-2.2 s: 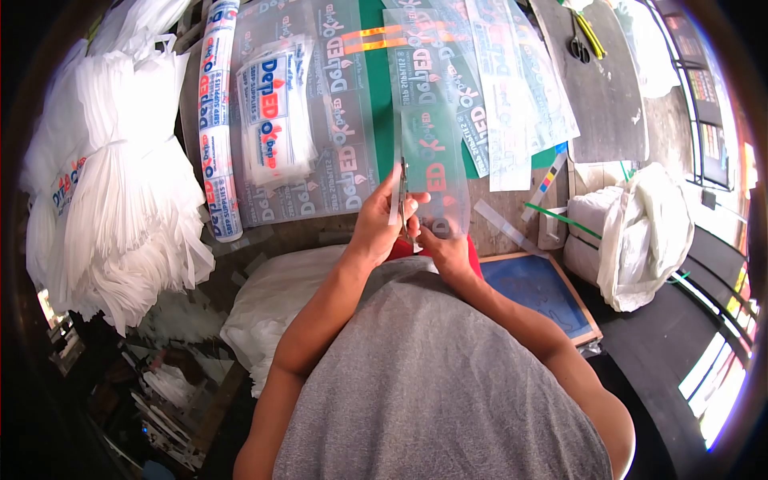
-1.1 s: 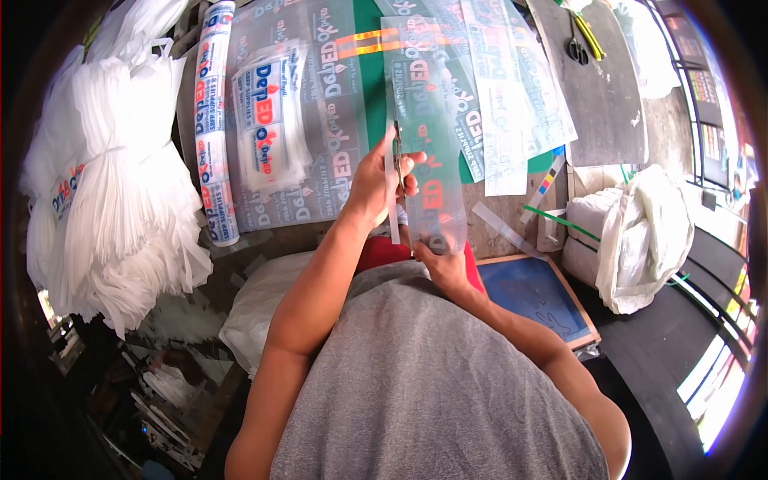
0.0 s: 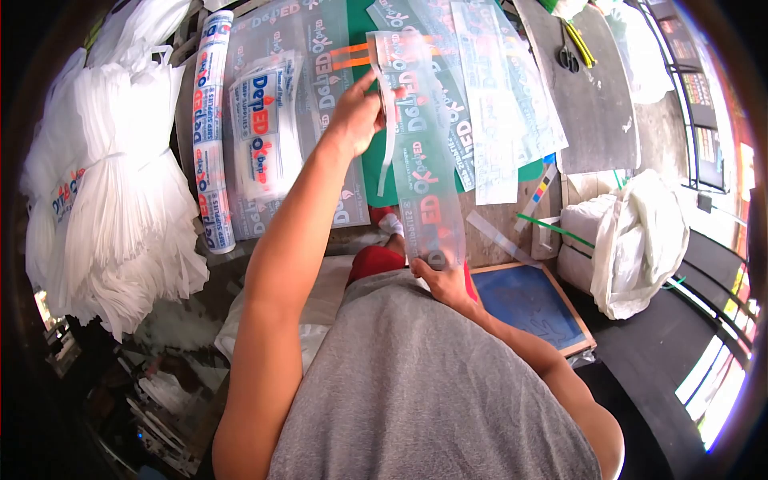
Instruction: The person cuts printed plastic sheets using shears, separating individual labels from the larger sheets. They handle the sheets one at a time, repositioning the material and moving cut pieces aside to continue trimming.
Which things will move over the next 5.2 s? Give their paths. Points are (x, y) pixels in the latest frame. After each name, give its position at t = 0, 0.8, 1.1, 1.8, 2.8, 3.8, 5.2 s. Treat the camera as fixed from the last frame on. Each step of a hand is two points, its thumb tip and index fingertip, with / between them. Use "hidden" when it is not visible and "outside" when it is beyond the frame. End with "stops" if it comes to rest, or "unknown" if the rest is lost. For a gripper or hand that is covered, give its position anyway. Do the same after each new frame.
long metal shears: (382, 86) (317, 276) (318, 229) (365, 103) (437, 141) (381, 170) (268, 198)
translucent printed plastic strip: (420, 150) (400, 140) (403, 152) (441, 170) (491, 112) (432, 164) (413, 286)
translucent printed plastic strip: (490, 108) (490, 108) (490, 108) (490, 108) (486, 103) (433, 153) (419, 257)
thin plastic offcut: (388, 138) (312, 264) hidden hidden hidden hidden hidden
left hand: (389, 91)/(393, 68) (334, 278)/(316, 233) (341, 235)/(325, 201) (396, 99)/(379, 85) (460, 156)/(438, 144) (399, 193)/(389, 169) (348, 268)/(279, 152)
right hand: (414, 261)/(419, 255) (438, 229)/(434, 218) (423, 231)/(420, 216) (480, 256)/(478, 242) (507, 187)/(492, 190) (455, 147)/(451, 150) (476, 276)/(459, 234)

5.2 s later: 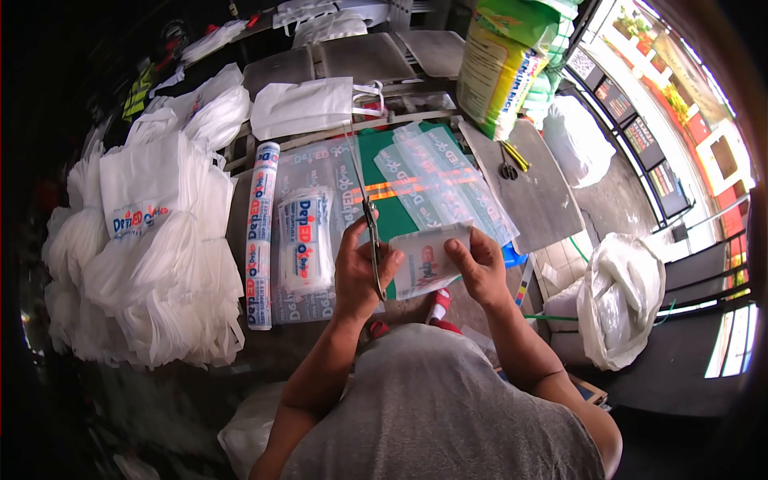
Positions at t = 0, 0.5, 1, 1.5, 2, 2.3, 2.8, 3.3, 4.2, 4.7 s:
long metal shears: (370, 224) (372, 233) (387, 313) (425, 304) (426, 299) (424, 300) (429, 303) (436, 307) (445, 314) (433, 322)
translucent printed plastic strip: (427, 259) (424, 262) (492, 245) (494, 242) (488, 241) (482, 241) (488, 251) (493, 249) (494, 264) (488, 267)
translucent printed plastic strip: (427, 259) (424, 262) (491, 245) (492, 242) (487, 241) (480, 241) (486, 251) (492, 249) (492, 264) (486, 266)
left hand: (401, 252)/(374, 209) (398, 260)/(375, 222) (385, 347)/(382, 294) (410, 351)/(420, 288) (406, 349)/(419, 286) (406, 351)/(416, 288) (407, 354)/(422, 292) (413, 359)/(429, 294) (420, 362)/(441, 303) (411, 364)/(432, 310)
right hand: (449, 242)/(441, 238) (451, 256)/(450, 220) (512, 228)/(499, 202) (524, 238)/(502, 215) (519, 235)/(499, 211) (521, 239)/(497, 213) (526, 246)/(498, 206) (535, 243)/(507, 201) (536, 261)/(510, 224) (526, 268)/(502, 232)

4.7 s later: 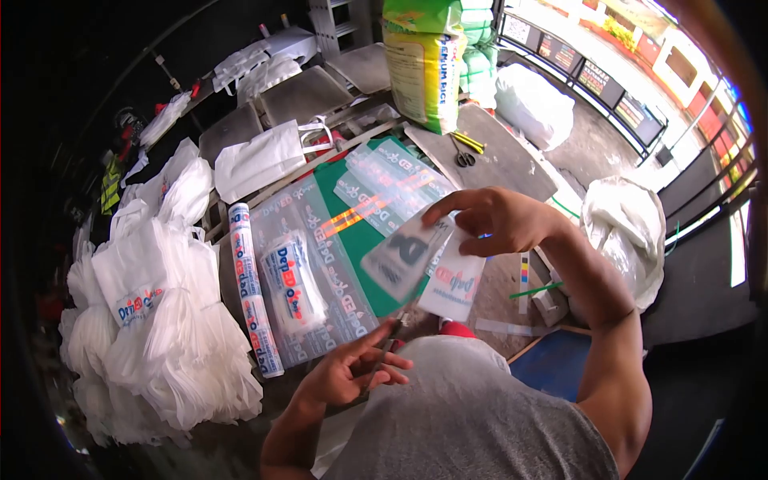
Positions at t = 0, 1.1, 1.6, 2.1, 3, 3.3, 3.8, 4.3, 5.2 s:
long metal shears: (396, 329) (329, 257) (318, 270) (251, 313) (286, 366) (325, 302) (392, 257) (393, 271) (363, 323)
translucent printed plastic strip: (426, 264) (379, 269) (373, 279) (316, 322) (292, 286) stops
translucent printed plastic strip: (426, 264) (374, 271) (368, 281) (302, 326) (290, 285) hidden hidden hidden hidden
wide printed plastic sheet: (382, 194) (382, 194) (382, 194) (382, 194) (382, 194) (382, 194) (382, 194) (419, 187) (395, 214)
left hand: (387, 372)/(391, 319) (355, 274)/(334, 246) (343, 284)/(330, 263) (273, 329)/(271, 304) (303, 374)/(298, 363) (344, 316)/(333, 305) (406, 266)/(393, 262) (405, 274)/(397, 276) (373, 329)/(368, 323)
right hand: (466, 254)/(429, 227) (371, 210)/(367, 188) (362, 219)/(360, 206) (308, 291)/(265, 275) (315, 292)/(322, 284) (444, 225)/(456, 208) (478, 215)/(485, 205) (468, 217)/(466, 215) (456, 234)/(455, 234)

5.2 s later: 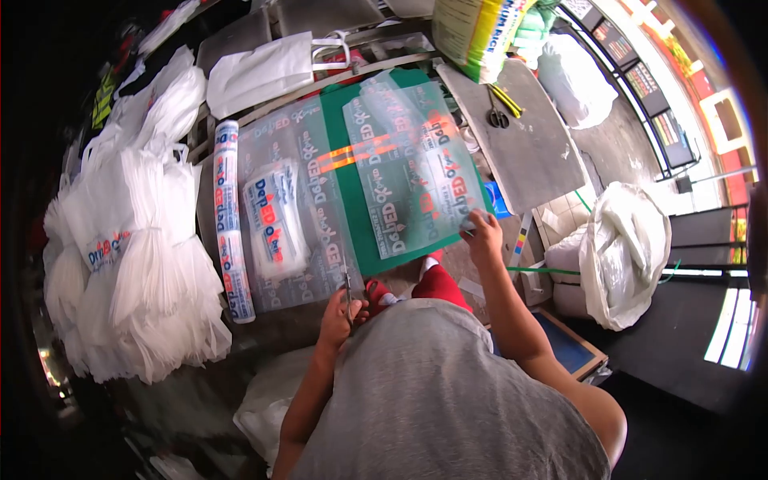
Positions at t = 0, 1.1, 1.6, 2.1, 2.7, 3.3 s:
long metal shears: (347, 286) (378, 285) (379, 284) (380, 283) (382, 280) (384, 273)
wide printed plastic sheet: (410, 178) (378, 198) (381, 199) (384, 200) (390, 205) (395, 214)
left hand: (357, 297)/(352, 285) (386, 301)/(373, 273) (386, 302)/(374, 274) (388, 305)/(376, 276) (391, 300)/(378, 275) (392, 288)/(380, 266)
right hand: (472, 207)/(470, 205) (406, 239)/(410, 229) (407, 239)/(410, 229) (396, 244)/(400, 234) (389, 253)/(392, 244) (392, 262)/(395, 257)

